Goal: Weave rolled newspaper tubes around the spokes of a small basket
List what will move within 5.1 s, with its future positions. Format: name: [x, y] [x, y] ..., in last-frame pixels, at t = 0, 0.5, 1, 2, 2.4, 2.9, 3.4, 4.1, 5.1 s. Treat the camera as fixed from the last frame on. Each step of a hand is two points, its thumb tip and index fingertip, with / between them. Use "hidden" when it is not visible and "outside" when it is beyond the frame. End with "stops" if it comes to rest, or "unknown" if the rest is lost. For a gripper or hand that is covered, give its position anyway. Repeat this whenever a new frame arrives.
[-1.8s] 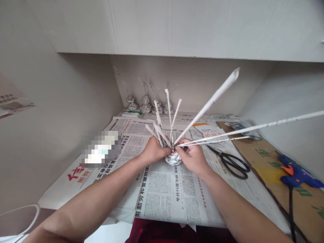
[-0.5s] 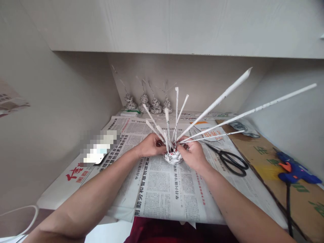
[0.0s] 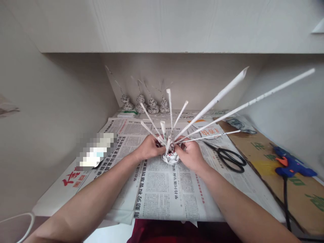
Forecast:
woven newspaper basket with tube spokes: [171, 156] [172, 153] [171, 149] [174, 153] [172, 153] [174, 151] [174, 151] [170, 151] [171, 150]
left hand: [172, 152]/[170, 148] [170, 147]/[171, 145] [167, 144]/[167, 145] [167, 148]/[171, 151] [167, 149]/[170, 149] [173, 153]/[173, 153] [170, 147]/[169, 140] [171, 146]/[170, 142] [169, 146]/[169, 144]

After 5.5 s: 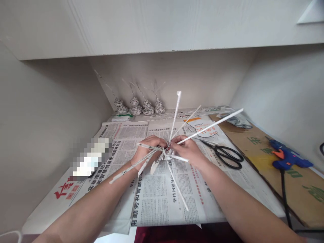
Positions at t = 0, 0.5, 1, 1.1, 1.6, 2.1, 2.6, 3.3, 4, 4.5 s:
right hand: [170, 143]/[172, 144] [170, 141]/[176, 145] [169, 144]/[173, 146] [168, 145]/[172, 147] [170, 145]/[166, 143] [172, 141]/[173, 143] [169, 147]/[167, 145] [162, 156]/[160, 142] [167, 149]/[162, 144] [171, 149]/[167, 146]

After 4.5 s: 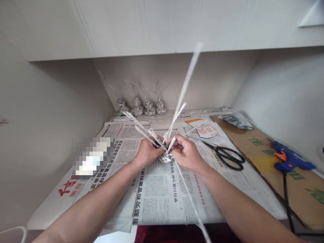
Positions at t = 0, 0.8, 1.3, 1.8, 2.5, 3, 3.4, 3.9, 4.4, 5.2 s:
left hand: [166, 148]/[165, 146] [167, 146]/[166, 145] [167, 151]/[169, 152] [170, 155]/[172, 154] [165, 150]/[168, 148] [167, 148]/[167, 139] [165, 147]/[165, 145] [166, 146]/[165, 148] [167, 149]/[168, 150] [166, 149]/[167, 148]
right hand: [173, 149]/[168, 146] [171, 144]/[171, 144] [173, 139]/[175, 142] [174, 138]/[173, 141] [175, 134]/[171, 138] [173, 140]/[169, 137] [171, 151]/[167, 141] [172, 143]/[172, 144] [171, 141]/[170, 140] [170, 145]/[169, 145]

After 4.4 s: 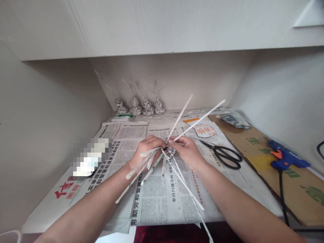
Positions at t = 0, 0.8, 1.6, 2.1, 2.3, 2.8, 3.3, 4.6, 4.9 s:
woven newspaper basket with tube spokes: [169, 151] [166, 155] [166, 155] [163, 154] [165, 155] [166, 155] [165, 158] stops
left hand: [165, 149]/[166, 150] [164, 149]/[165, 148] [164, 145]/[165, 144] [158, 143]/[159, 145] [160, 145]/[161, 145] [161, 151]/[167, 151] [163, 150]/[166, 150] [162, 148]/[164, 148] [161, 145]/[162, 146]
right hand: [169, 141]/[168, 140] [168, 145]/[168, 145] [170, 141]/[169, 140] [169, 146]/[168, 142] [169, 143]/[168, 142] [168, 143]/[167, 144] [169, 140]/[170, 146] [172, 151]/[165, 142] [175, 152]/[165, 143]

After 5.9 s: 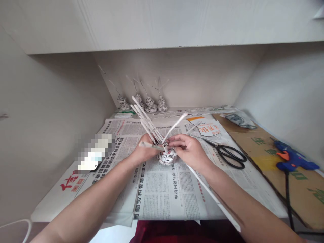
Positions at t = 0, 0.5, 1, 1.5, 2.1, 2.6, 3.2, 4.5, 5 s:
left hand: [168, 148]/[168, 144] [169, 147]/[169, 146] [167, 146]/[168, 146] [165, 144]/[168, 141] [164, 144]/[166, 142] [166, 144]/[167, 141] [165, 145]/[167, 143] [169, 150]/[172, 151] [170, 151]/[172, 151]
right hand: [177, 150]/[169, 141] [175, 148]/[174, 145] [171, 141]/[173, 141] [169, 145]/[171, 142] [170, 152]/[165, 148] [169, 145]/[170, 145] [166, 149]/[170, 148] [170, 141]/[175, 144] [172, 139]/[178, 143]

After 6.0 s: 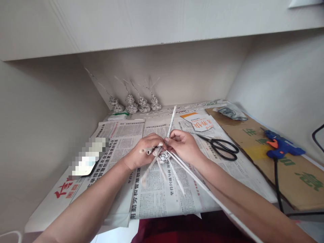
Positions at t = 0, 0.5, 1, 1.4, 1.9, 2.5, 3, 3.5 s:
left hand: [164, 150]/[166, 150] [164, 149]/[166, 149] [164, 149]/[165, 150] [164, 148]/[166, 149] [163, 146]/[166, 149] [165, 149]/[165, 143] [163, 147]/[164, 149] [159, 143]/[160, 146]
right hand: [164, 139]/[171, 143] [164, 139]/[169, 142] [164, 140]/[166, 144] [163, 138]/[169, 141] [165, 137]/[170, 139] [164, 140]/[168, 143] [168, 135]/[168, 136] [167, 145]/[171, 148]

